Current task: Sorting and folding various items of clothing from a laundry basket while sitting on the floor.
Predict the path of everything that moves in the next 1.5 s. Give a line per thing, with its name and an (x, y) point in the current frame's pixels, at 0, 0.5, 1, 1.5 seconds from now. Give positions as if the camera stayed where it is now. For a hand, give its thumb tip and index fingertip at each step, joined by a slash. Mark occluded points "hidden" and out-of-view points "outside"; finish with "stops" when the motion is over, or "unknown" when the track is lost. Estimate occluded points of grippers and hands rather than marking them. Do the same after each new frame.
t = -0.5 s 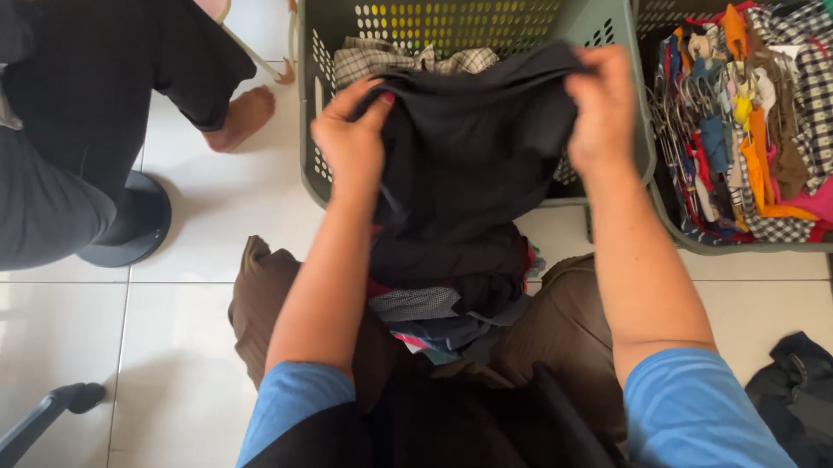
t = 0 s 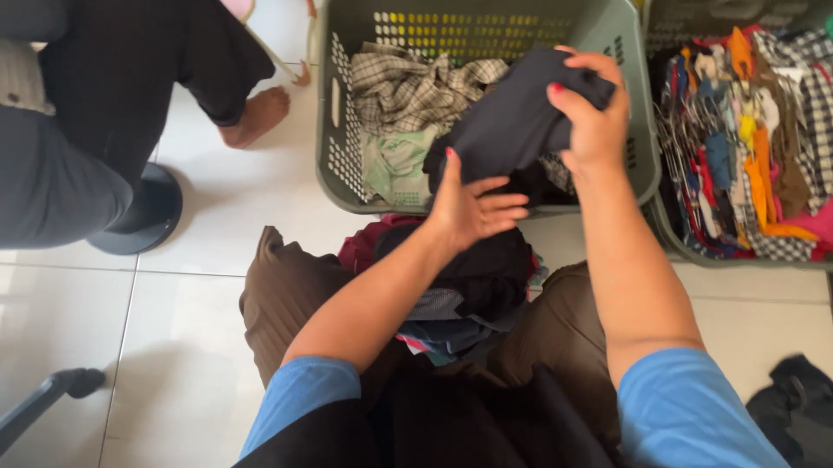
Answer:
black garment with red stripes: (518, 124) (466, 119) (477, 163) (542, 183)
left hand: (444, 151)/(506, 179) (395, 111)/(409, 86) (509, 214)/(518, 188) (513, 228)/(500, 102)
right hand: (555, 99)/(572, 67) (563, 190)/(565, 162) (519, 160)/(507, 114) (581, 154)/(568, 96)

